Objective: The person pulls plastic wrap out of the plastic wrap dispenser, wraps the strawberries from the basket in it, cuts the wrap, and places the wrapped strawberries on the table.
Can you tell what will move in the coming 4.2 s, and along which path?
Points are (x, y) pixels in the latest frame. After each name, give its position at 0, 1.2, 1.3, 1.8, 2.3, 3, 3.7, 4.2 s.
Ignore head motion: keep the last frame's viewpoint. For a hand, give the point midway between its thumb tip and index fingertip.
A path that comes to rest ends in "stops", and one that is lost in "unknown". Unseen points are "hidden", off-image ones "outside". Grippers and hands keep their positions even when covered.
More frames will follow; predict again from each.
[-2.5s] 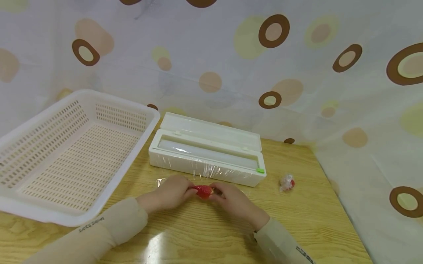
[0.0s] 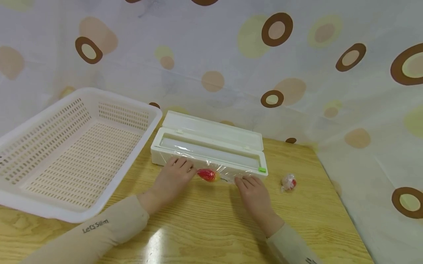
right hand: (241, 179) (228, 178) (228, 179) (227, 186) (250, 177) (253, 184) (254, 180) (254, 181)

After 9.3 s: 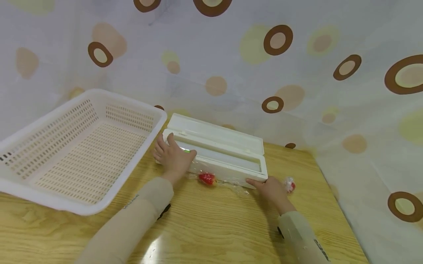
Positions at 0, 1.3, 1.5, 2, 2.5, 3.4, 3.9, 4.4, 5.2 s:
red strawberry: (208, 179) (208, 179) (208, 179) (208, 179) (208, 179) (208, 179) (208, 184) (208, 184) (215, 184)
sheet of clear plastic wrap: (210, 175) (210, 175) (210, 175) (210, 175) (210, 175) (213, 183) (213, 186) (217, 188) (217, 186)

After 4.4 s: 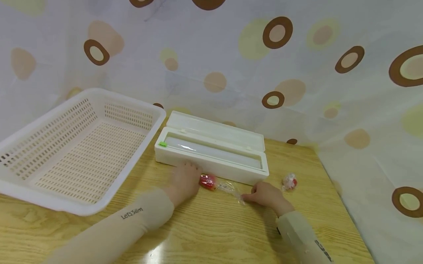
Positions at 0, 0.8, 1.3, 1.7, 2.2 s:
red strawberry: (208, 182) (215, 182) (221, 176) (214, 165) (226, 167)
sheet of clear plastic wrap: (217, 186) (217, 184) (224, 182) (220, 166) (229, 164)
left hand: (202, 176) (209, 176) (222, 170) (218, 156) (227, 164)
right hand: (252, 196) (230, 186) (229, 185) (233, 170) (240, 153)

